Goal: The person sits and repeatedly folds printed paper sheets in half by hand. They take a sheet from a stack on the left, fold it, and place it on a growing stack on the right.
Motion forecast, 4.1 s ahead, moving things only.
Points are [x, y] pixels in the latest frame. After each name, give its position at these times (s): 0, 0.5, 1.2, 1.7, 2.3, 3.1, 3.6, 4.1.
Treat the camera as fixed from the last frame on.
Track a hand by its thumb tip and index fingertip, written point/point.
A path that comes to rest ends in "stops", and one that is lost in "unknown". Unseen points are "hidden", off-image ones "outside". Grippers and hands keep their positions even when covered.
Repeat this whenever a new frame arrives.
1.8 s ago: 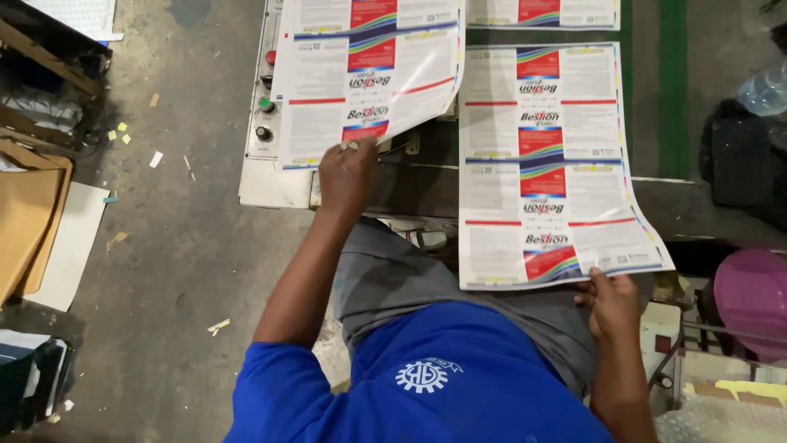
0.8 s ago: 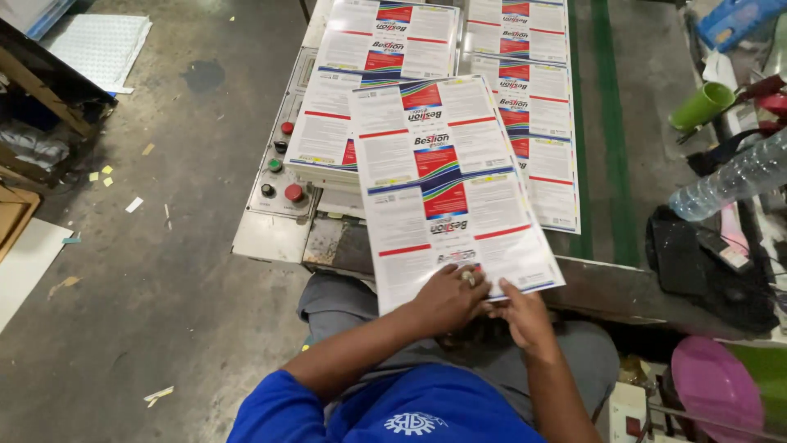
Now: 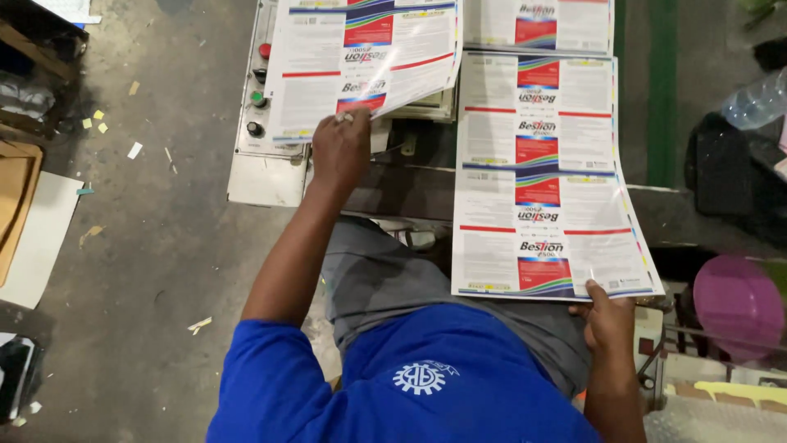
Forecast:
printed paper sheet: [539, 172] [541, 119] [578, 45] [578, 45] [578, 45] hidden hidden hidden
printed paper sheet: [369, 25] [386, 52] [468, 137] [527, 174] [545, 159] [542, 47] stops
printed paper sheet: hidden hidden [354, 20] [354, 20] [386, 54] [386, 72] [503, 126] [559, 175]
left hand: [360, 125]/[364, 122] [392, 173]/[384, 164] [446, 165]/[444, 158] [385, 137]/[374, 110] [370, 164]/[371, 156] [395, 167]/[400, 155] [437, 218]/[445, 199] [357, 179]/[359, 156]
right hand: [591, 284]/[595, 272] [573, 210]/[577, 199] [549, 244]/[551, 230] [602, 286]/[604, 276] [600, 264]/[605, 253] [552, 224]/[549, 207] [561, 237]/[567, 223] [625, 267]/[631, 254]

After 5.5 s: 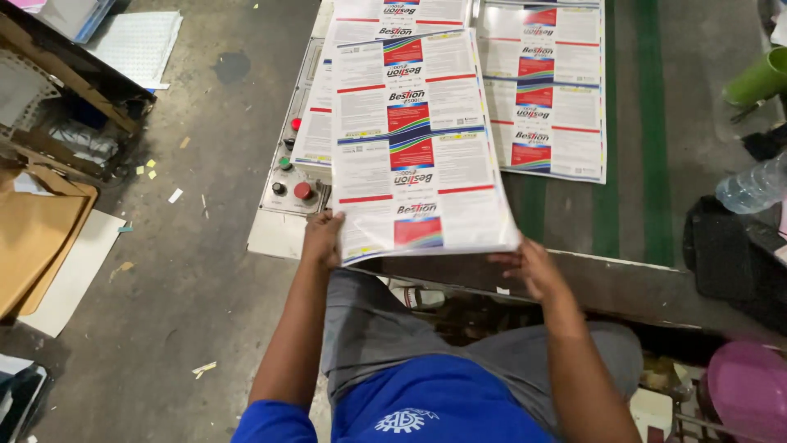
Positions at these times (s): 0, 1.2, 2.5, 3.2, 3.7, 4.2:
printed paper sheet: [409, 133] [538, 174] hidden hidden hidden hidden
printed paper sheet: [396, 17] [400, 74] [570, 182] [532, 150] [544, 109] [544, 109]
printed paper sheet: hidden hidden [443, 84] [390, 85] [395, 89] [414, 121]
left hand: [341, 212]/[342, 215] [391, 183]/[395, 172] [469, 165]/[458, 128] [377, 176]/[377, 173] [373, 182]/[377, 175] [391, 171]/[396, 162]
right hand: [520, 234]/[505, 234] [578, 279]/[573, 277] [629, 341]/[625, 323] [572, 247]/[570, 238] [635, 329]/[611, 289] unknown

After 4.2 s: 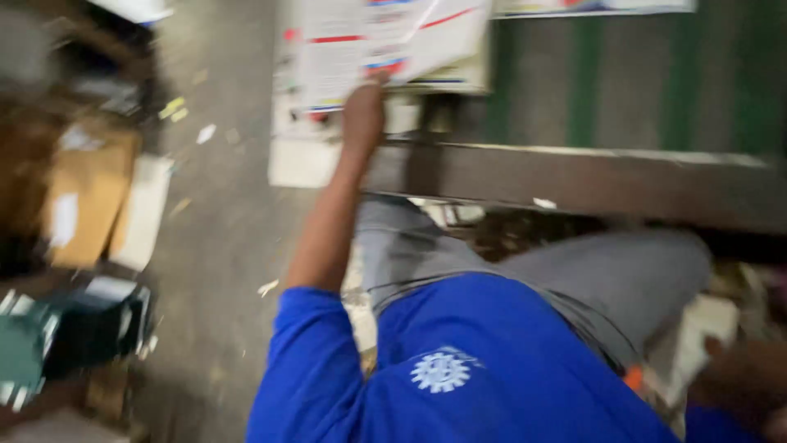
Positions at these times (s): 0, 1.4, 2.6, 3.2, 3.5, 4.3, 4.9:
printed paper sheet: [387, 25] outside outside hidden hidden hidden hidden
printed paper sheet: hidden outside [519, 29] outside stops
printed paper sheet: hidden hidden outside outside outside [483, 62] outside
left hand: [377, 94]/[382, 83] [366, 111]/[367, 105] [377, 116]/[374, 87] [404, 135]/[409, 109] [493, 173]/[495, 141] [370, 104]/[369, 88] [355, 90]/[358, 82]

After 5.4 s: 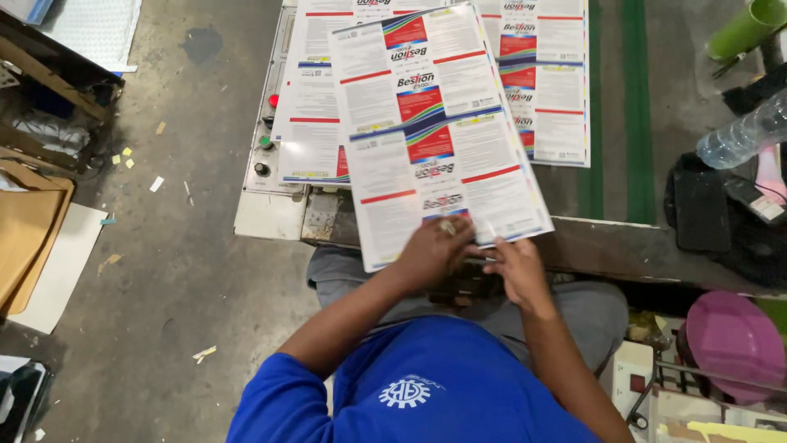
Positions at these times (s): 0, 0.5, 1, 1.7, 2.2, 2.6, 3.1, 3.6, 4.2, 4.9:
printed paper sheet: [425, 126] [537, 173] [534, 167] [517, 89] [521, 31] [521, 31] [521, 31] hidden hidden hidden
printed paper sheet: [314, 76] [371, 66] [379, 81] [370, 88] [453, 123] [527, 168] [518, 152] [513, 24] stops
printed paper sheet: hidden hidden hidden hidden [347, 38] [347, 38] [371, 72] [389, 113] [498, 156] [514, 164]
printed paper sheet: hidden hidden hidden hidden hidden hidden hidden [298, 84] [298, 84] [371, 71]
left hand: [464, 245]/[469, 225] [369, 178]/[371, 161] [377, 181]/[377, 175] [374, 194]/[377, 178] [474, 237]/[474, 212] [390, 175]/[368, 135] [377, 172]/[379, 167] [427, 236]/[436, 213] [404, 162]/[382, 126] [378, 173]/[378, 166]
right hand: [496, 239]/[489, 229] [593, 294]/[591, 285] [573, 284]/[570, 279] [561, 175]/[555, 172] [524, 241]/[518, 232] [590, 284]/[588, 278] [563, 247]/[559, 239] [519, 243]/[518, 228] [577, 276]/[574, 267] [574, 274]/[572, 264]

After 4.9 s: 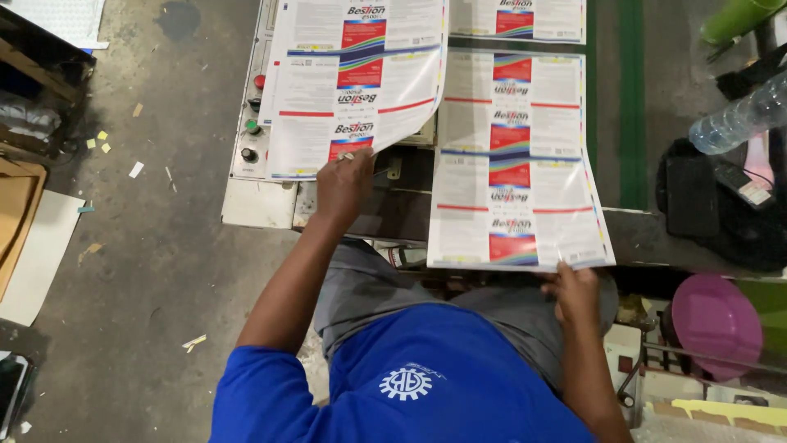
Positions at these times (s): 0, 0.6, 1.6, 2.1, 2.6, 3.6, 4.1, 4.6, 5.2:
printed paper sheet: [510, 154] [516, 0] [516, 0] [516, 0] [516, 0] hidden hidden hidden hidden
printed paper sheet: [362, 53] [380, 85] [525, 172] [506, 160] [513, 111] outside outside outside hidden
printed paper sheet: hidden [349, 13] [349, 13] [349, 13] [350, 20] [419, 53] [522, 104] [521, 72] outside
left hand: [367, 161]/[368, 153] [410, 210]/[419, 189] [383, 156]/[360, 121] [372, 144]/[356, 123] [387, 148]/[363, 131] [468, 203]/[471, 179] [395, 145]/[370, 106] [373, 143]/[374, 135] [433, 200]/[440, 177]
right hand: [560, 263]/[558, 254] [522, 235]/[523, 221] [597, 277]/[598, 270] [551, 264]/[548, 258] [547, 211]/[542, 208] [484, 194]/[471, 194] [574, 225]/[570, 221] [561, 167]/[557, 161] [464, 207]/[460, 199]

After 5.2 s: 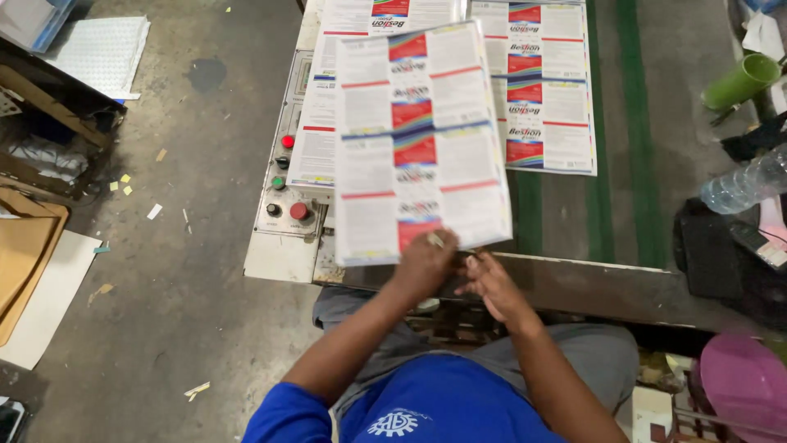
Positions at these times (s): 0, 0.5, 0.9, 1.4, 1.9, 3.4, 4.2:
printed paper sheet: [414, 133] [524, 180] [527, 202] [550, 125] [550, 125] hidden hidden
printed paper sheet: [321, 84] [321, 84] [384, 91] [382, 98] [477, 177] [596, 130] [596, 130]
printed paper sheet: hidden hidden hidden hidden [359, 90] [415, 153] [532, 216]
printed paper sheet: hidden hidden hidden hidden hidden [385, 44] [389, 92]
left hand: [444, 255]/[451, 233] [400, 206]/[389, 176] [376, 194]/[377, 186] [366, 193]/[367, 185] [469, 283]/[475, 266] [426, 275]/[435, 254] [384, 205]/[378, 178]
right hand: [475, 261]/[470, 252] [587, 296]/[585, 287] [593, 301]/[589, 293] [558, 235]/[553, 230] [505, 280]/[498, 272] [501, 276]/[495, 261] [579, 330]/[574, 323]

